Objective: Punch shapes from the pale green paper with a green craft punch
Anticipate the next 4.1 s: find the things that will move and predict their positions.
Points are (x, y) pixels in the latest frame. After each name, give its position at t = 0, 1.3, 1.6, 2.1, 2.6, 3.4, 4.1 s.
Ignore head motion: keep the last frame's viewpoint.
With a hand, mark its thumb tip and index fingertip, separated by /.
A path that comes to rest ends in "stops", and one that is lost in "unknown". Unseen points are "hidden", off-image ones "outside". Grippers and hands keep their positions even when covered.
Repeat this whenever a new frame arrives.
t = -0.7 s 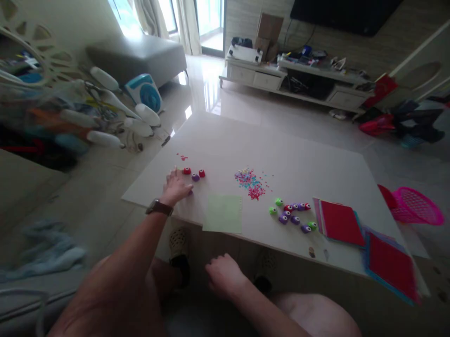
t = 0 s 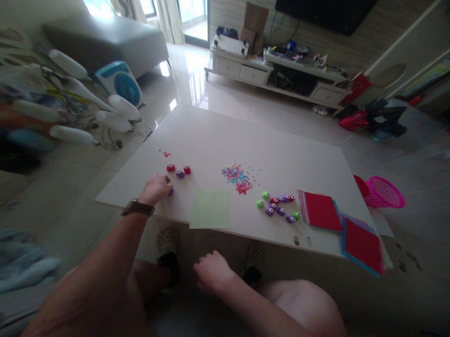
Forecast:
green craft punch: hidden (241, 206) (239, 213) (238, 213) (234, 214) (233, 217) (237, 217)
left hand: (170, 185)/(170, 184) (227, 229)/(230, 214) (217, 227)/(226, 227) (218, 222)/(222, 222) (219, 223)/(224, 224) (213, 226)/(225, 216) (216, 221)/(218, 227)
right hand: (199, 280)/(200, 275) (243, 210)/(241, 207) (242, 217)/(238, 213) (240, 217)/(238, 213) (238, 218)/(236, 215) (236, 221)/(234, 219) (238, 222)/(239, 222)

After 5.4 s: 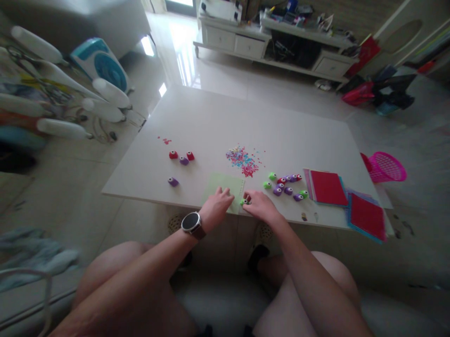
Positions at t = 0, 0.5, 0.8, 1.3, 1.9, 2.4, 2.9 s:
left hand: (223, 210)/(230, 204) (224, 205)/(227, 209) (224, 206)/(228, 208) (226, 207)/(232, 202) (225, 208)/(233, 204) (225, 209)/(236, 199) (229, 209)/(240, 198)

